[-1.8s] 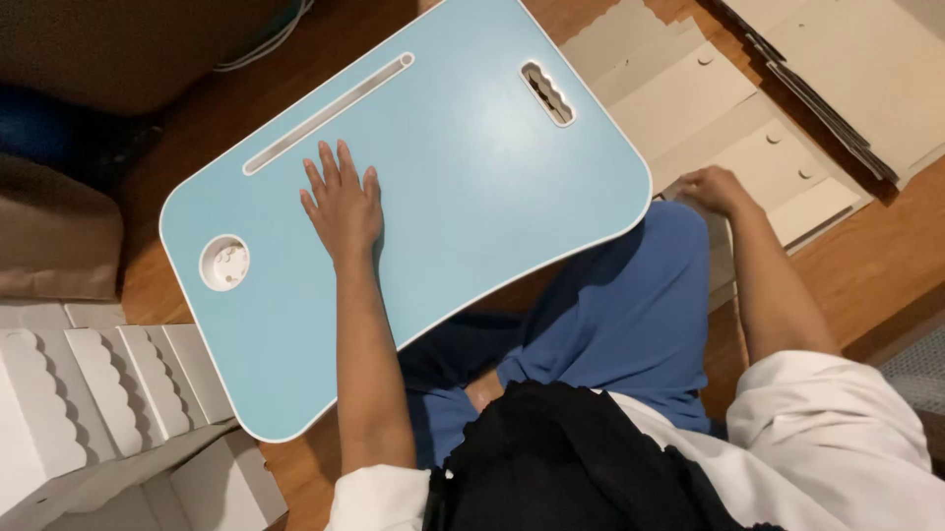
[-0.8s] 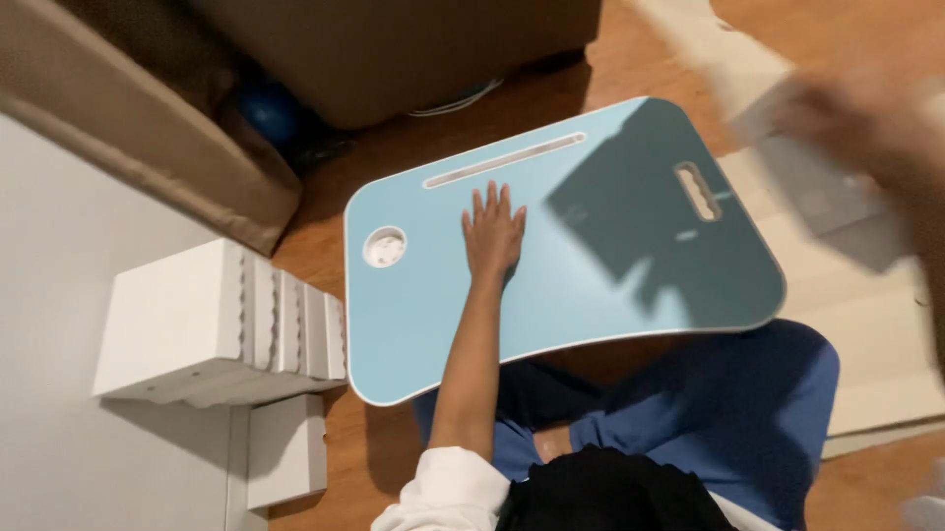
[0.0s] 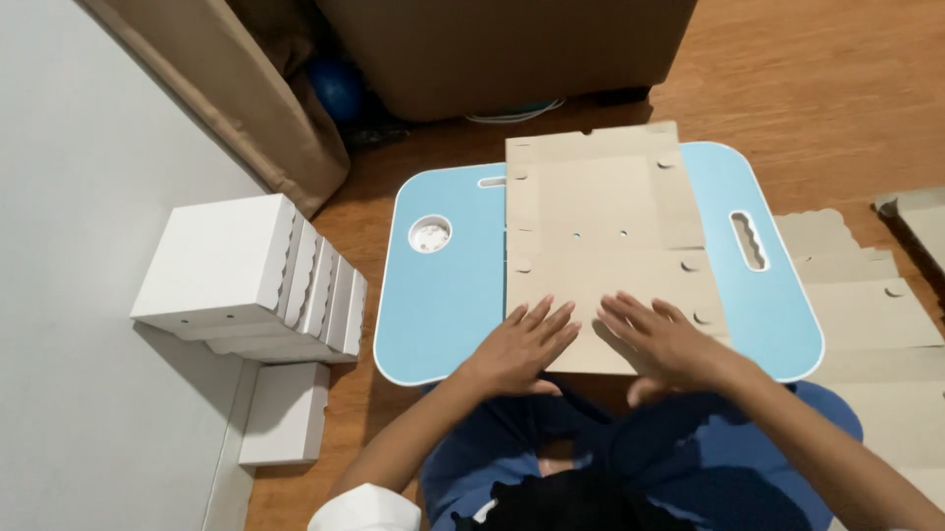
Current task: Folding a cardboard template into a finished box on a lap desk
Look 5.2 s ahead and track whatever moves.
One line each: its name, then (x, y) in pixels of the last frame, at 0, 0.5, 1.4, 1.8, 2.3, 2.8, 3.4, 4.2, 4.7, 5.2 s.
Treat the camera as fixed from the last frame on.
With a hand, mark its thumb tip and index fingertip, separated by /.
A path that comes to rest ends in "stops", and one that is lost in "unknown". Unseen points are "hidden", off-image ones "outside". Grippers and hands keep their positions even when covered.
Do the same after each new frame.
brown and white cardboard box template: (605, 248) (592, 251) (602, 235) (599, 273) (604, 279) (609, 278) (609, 276) (609, 276) (614, 281) (606, 290)
left hand: (557, 395)/(580, 325) (538, 334)/(542, 321) (563, 378)/(564, 313) (517, 373)/(535, 359) (516, 297)/(505, 263) (554, 291)/(554, 251) (592, 333)/(595, 292) (570, 320)/(599, 291) (605, 323)/(604, 301) (611, 317)/(607, 291)
right hand: (624, 401)/(601, 315) (681, 331)/(670, 329) (624, 378)/(628, 309) (690, 376)/(662, 357) (701, 305)/(701, 296) (675, 282)/(680, 257) (548, 309)/(558, 269) (628, 219)/(628, 198) (615, 220)/(610, 217) (620, 253)/(596, 233)

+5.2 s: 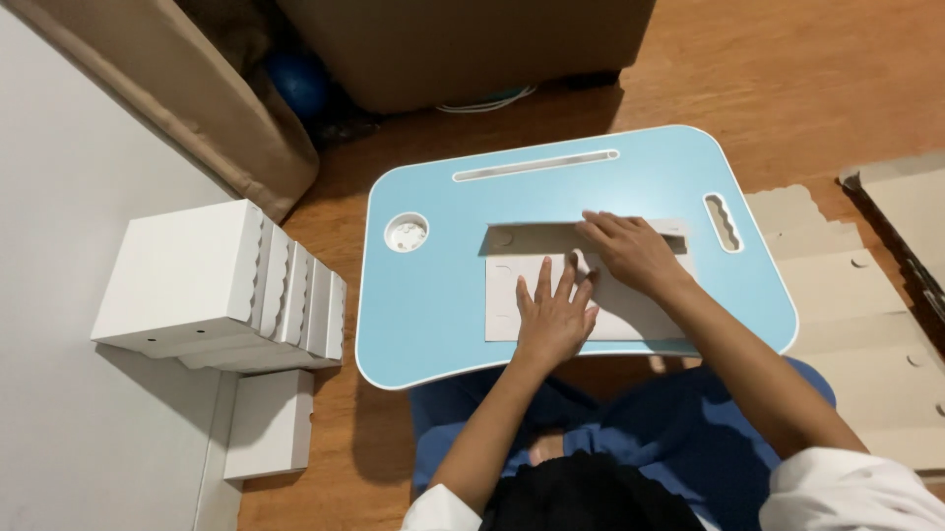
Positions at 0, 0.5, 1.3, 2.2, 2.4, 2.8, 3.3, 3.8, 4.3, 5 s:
brown and white cardboard box template: (591, 280) (586, 279) (585, 277) (581, 277) (585, 273) (580, 255) (588, 254) (591, 280) (597, 287) (580, 281)
left hand: (597, 308)/(591, 281) (576, 260)/(577, 231) (573, 262)/(566, 227) (519, 256)/(501, 226) (532, 271)/(530, 229) (598, 335)/(599, 285) (576, 275)/(574, 247) (586, 372)/(594, 360) (574, 305)/(579, 264) (499, 305)/(497, 291)
right hand: (602, 242)/(577, 223) (582, 266)/(571, 239) (573, 249)/(581, 222) (543, 256)/(546, 230) (560, 248)/(557, 217) (598, 185)/(603, 190) (600, 174)/(612, 183) (609, 166)/(619, 176) (613, 204)/(598, 203) (600, 328)/(589, 321)

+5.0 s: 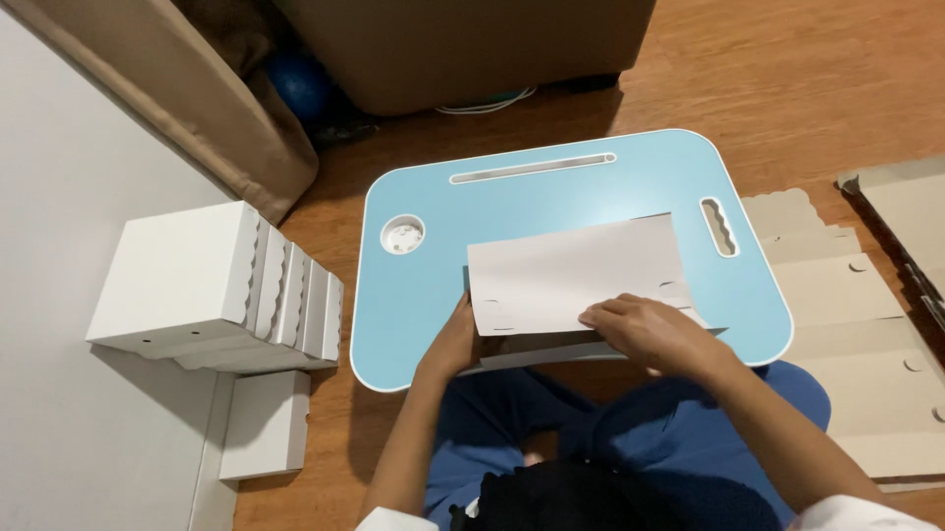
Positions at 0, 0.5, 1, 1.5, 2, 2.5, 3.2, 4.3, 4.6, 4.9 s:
brown and white cardboard box template: (579, 283) (566, 296) (566, 292) (574, 300) (569, 303) (572, 313) (570, 295) (565, 262) (573, 249) (595, 235)
left hand: (498, 307)/(496, 293) (498, 280)/(507, 258) (568, 293)/(572, 263) (549, 292)/(529, 242) (490, 356)/(474, 267) (486, 390)/(493, 297) (474, 273)/(480, 237) (529, 430)/(536, 380) (492, 341)/(494, 308) (598, 358)/(602, 311)
right hand: (598, 331)/(588, 324) (578, 340)/(572, 313) (547, 286)/(542, 258) (584, 258)/(589, 223) (659, 351)/(656, 261) (661, 356)/(643, 294) (655, 204)/(659, 208) (641, 365)/(629, 357) (615, 327)/(611, 304) (615, 325)/(607, 289)

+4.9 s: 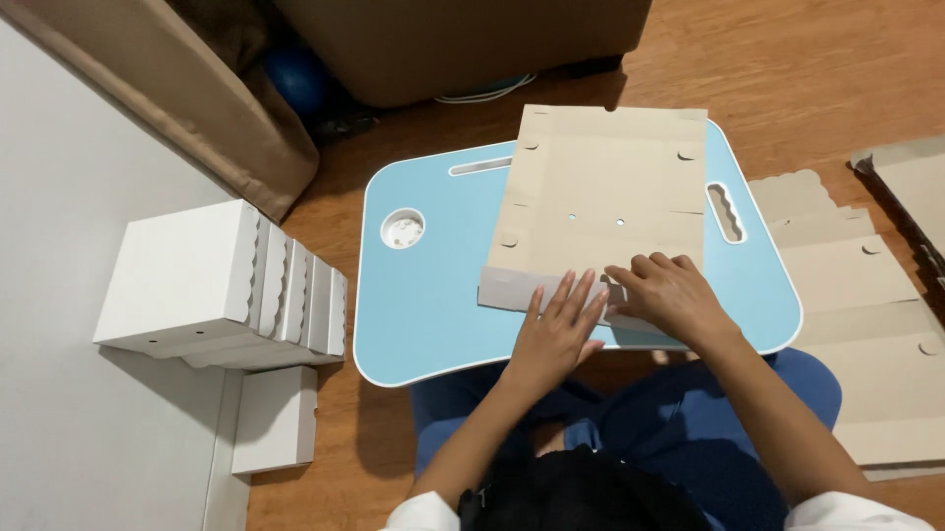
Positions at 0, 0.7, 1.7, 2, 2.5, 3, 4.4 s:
brown and white cardboard box template: (598, 218) (576, 240) (567, 236) (568, 221) (570, 233) (568, 235) (552, 228)
left hand: (603, 341)/(607, 294) (520, 344)/(521, 341) (563, 353)/(556, 298) (561, 342)/(567, 335) (517, 365)/(516, 347) (509, 390)/(479, 363) (594, 376)/(620, 337)
right hand: (620, 308)/(611, 272) (692, 344)/(680, 336) (652, 323)/(682, 282) (681, 318)/(709, 273) (683, 338)/(712, 301) (608, 353)/(614, 319) (650, 283)/(657, 252)

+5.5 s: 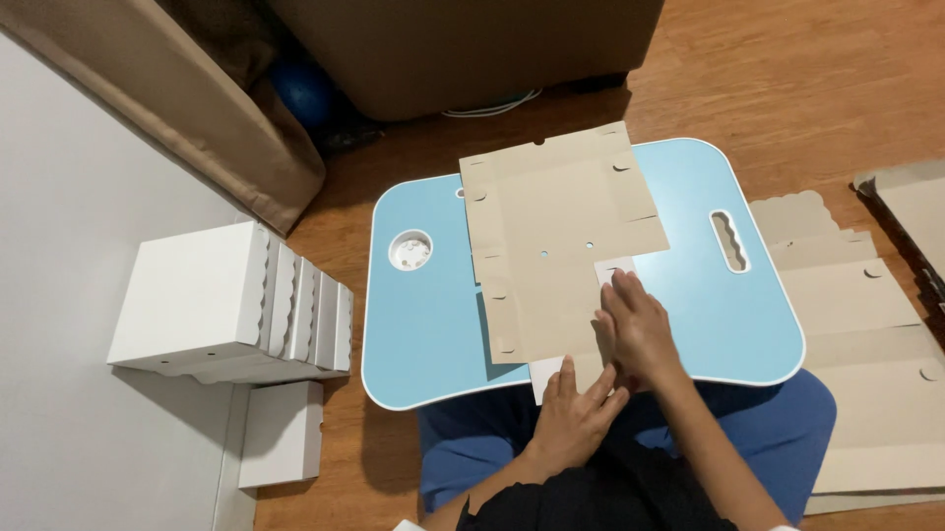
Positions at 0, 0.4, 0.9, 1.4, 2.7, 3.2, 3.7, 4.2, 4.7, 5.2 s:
left hand: (609, 400)/(624, 387) (491, 319)/(471, 295) (555, 302)/(534, 272) (614, 337)/(603, 296) (615, 351)/(614, 316) (537, 309)/(533, 274) (507, 271)/(483, 246) (488, 271)/(463, 244) (542, 258)/(539, 245) (578, 279)/(549, 249)
right hand: (603, 307)/(612, 277) (589, 317)/(602, 286) (587, 317)/(599, 285) (604, 320)/(604, 295) (621, 221)/(635, 195) (587, 261)/(587, 230) (578, 259)/(584, 233) (578, 258)/(583, 233) (581, 251)/(583, 230) (601, 256)/(597, 235)

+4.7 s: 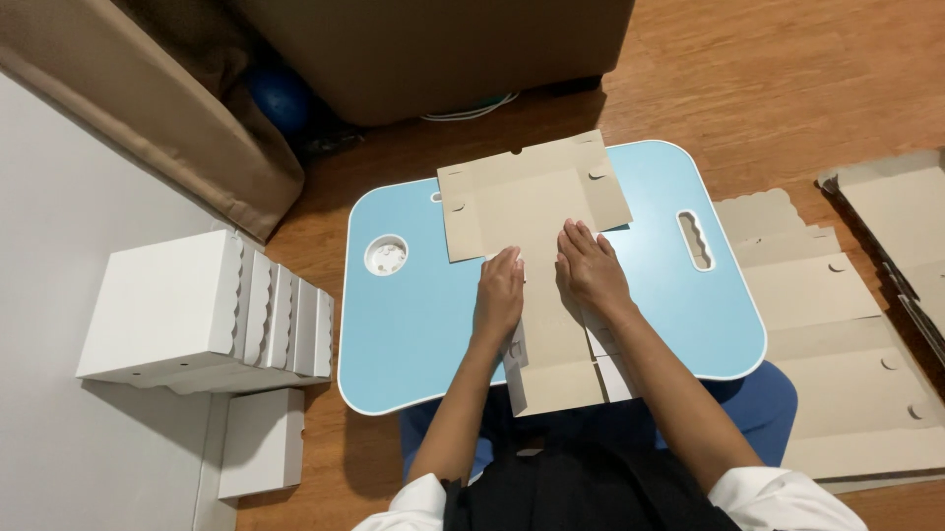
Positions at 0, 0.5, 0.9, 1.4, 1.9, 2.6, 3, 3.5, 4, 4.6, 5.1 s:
left hand: (519, 260)/(517, 247) (555, 281)/(526, 251) (574, 294)/(563, 259) (578, 300)/(574, 268) (579, 309)/(572, 280) (485, 249)/(472, 229) (461, 227)/(440, 210) (510, 234)/(507, 216) (539, 240)/(517, 213) stops
right hand: (558, 253)/(560, 232) (578, 258)/(575, 236) (581, 279)/(578, 245) (612, 227)/(621, 206) (587, 224)/(584, 188) (536, 239)/(559, 214) (536, 238)/(559, 213) (536, 237)/(559, 213) (544, 230)/(559, 207) (562, 199)/(583, 183) (573, 182)/(604, 146)

